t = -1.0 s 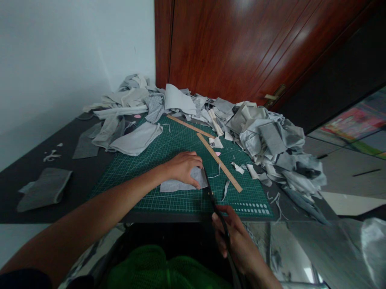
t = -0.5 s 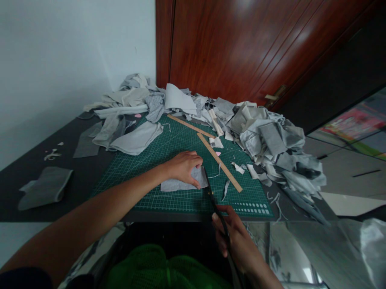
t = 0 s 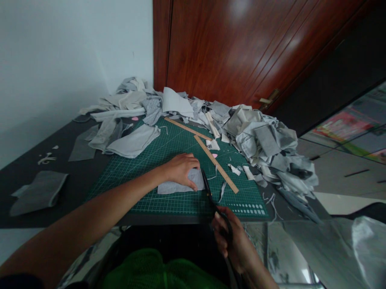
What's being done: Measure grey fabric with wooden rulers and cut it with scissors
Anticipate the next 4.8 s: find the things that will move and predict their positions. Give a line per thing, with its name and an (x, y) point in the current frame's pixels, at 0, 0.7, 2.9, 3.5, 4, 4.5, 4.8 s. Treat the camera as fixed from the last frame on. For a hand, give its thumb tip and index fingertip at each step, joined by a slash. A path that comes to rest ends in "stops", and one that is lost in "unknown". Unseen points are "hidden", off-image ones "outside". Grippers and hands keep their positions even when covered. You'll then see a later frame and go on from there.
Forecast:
small grey fabric rectangle: (182, 185) (179, 185) (189, 178) stops
black tailor scissors: (213, 206) (211, 223) hidden hidden (208, 231) stops
left hand: (197, 190)/(196, 173) (197, 174)/(188, 165) (195, 189)/(196, 166) (195, 192)/(196, 166) (191, 184)/(195, 168) (189, 181)/(195, 166) (188, 181)/(196, 166)
right hand: (216, 212)/(216, 212) (215, 245)/(214, 237) unknown

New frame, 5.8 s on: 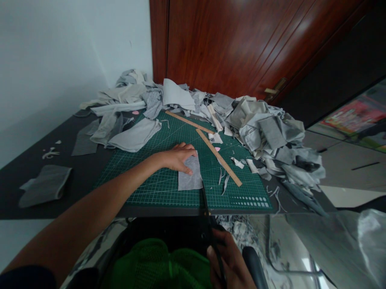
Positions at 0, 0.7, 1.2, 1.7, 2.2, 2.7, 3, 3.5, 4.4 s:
left hand: (192, 174)/(198, 160) (191, 173)/(196, 160) (191, 175)/(196, 160) (191, 174)/(196, 160) (191, 174)/(196, 160) (191, 175)/(196, 160) (190, 175)/(196, 160) (191, 174)/(197, 160) (196, 174)/(195, 171)

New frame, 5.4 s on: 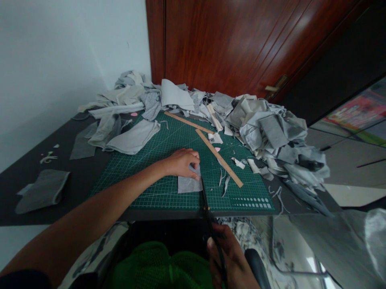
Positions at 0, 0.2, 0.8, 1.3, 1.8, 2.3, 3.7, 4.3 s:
black tailor scissors: (208, 218) (209, 218) (208, 214) (208, 208) (206, 204) (206, 204) (205, 198) (205, 198)
left hand: (197, 181)/(194, 171) (195, 181)/(194, 171) (194, 176)/(196, 171) (193, 177)/(197, 169) (193, 177)/(197, 168) (193, 177)/(196, 167) (192, 178)/(193, 162) (192, 178)/(193, 162)
right hand: (211, 236)/(210, 230) (211, 236)/(211, 231) (210, 232)/(209, 226) (211, 220)/(210, 218) (208, 217)/(208, 214) (207, 219)/(208, 215) (205, 209)/(207, 207) (204, 210)/(206, 208)

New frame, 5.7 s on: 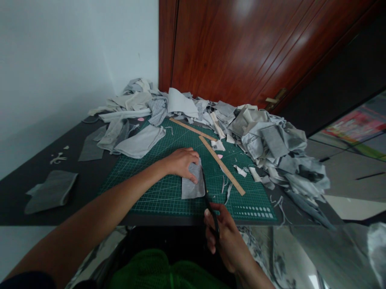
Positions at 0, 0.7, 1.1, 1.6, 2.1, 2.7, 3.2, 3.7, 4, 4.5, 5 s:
black tailor scissors: (208, 200) (209, 196) (209, 195) (209, 195) (208, 190) (206, 189) (208, 189) (208, 184) (207, 184) (206, 185) (222, 195)
left hand: (195, 185)/(195, 168) (194, 174)/(195, 167) (194, 174)/(195, 168) (194, 175)/(197, 166) (194, 175)/(197, 166) (194, 175)/(196, 166) (194, 175)/(196, 166) (194, 175)/(196, 166) (194, 175)/(197, 166) stops
right hand: (206, 209)/(208, 208) (208, 200)/(210, 202) (208, 201)/(209, 202) (209, 200)/(210, 202) (207, 194)/(210, 196) (205, 193)/(208, 196) (206, 194)/(209, 196) (208, 188)/(210, 191) (206, 189)/(209, 191) (204, 190)/(207, 192) (223, 201)/(223, 204)

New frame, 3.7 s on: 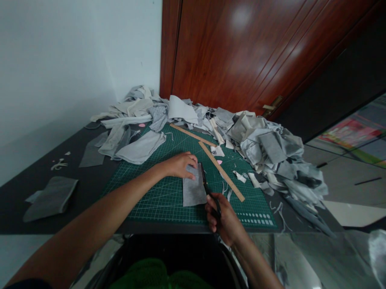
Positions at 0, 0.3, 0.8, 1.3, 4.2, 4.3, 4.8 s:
black tailor scissors: (208, 191) (207, 191) (207, 192) (222, 201) (241, 181) (246, 180) (246, 176)
left hand: (194, 181)/(196, 172) (194, 181)/(197, 171) (194, 181)/(196, 172) (196, 183)/(196, 172) (188, 155)/(181, 158) (191, 160)/(183, 161) (188, 170)/(186, 165)
right hand: (208, 194)/(210, 197) (206, 195)/(209, 197) (205, 197)/(208, 199) (223, 208)/(224, 210) (240, 198)/(245, 190) (246, 194)/(249, 187) (248, 190)/(247, 185)

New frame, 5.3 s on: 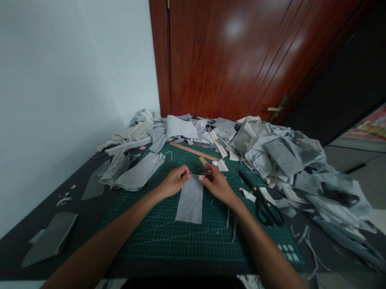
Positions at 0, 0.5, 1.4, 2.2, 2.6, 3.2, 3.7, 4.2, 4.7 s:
small grey fabric rectangle: (191, 199) (190, 182) (196, 183) (201, 183) (201, 184) (201, 184) (200, 183) (200, 187) (200, 186)
left hand: (191, 175)/(188, 178) (184, 161)/(179, 165) (196, 172)/(198, 170) (200, 178)/(202, 174) (199, 177)/(201, 175) (202, 182)/(201, 177) (204, 185)/(199, 179) (200, 179)/(194, 189) (195, 174)/(194, 187)
right hand: (200, 175)/(202, 164) (199, 184)/(191, 178) (201, 178)/(201, 183) (206, 174)/(206, 178) (205, 175)/(206, 179) (208, 174)/(208, 180) (207, 175)/(207, 180) (207, 176)/(207, 179) (207, 175)/(210, 171)

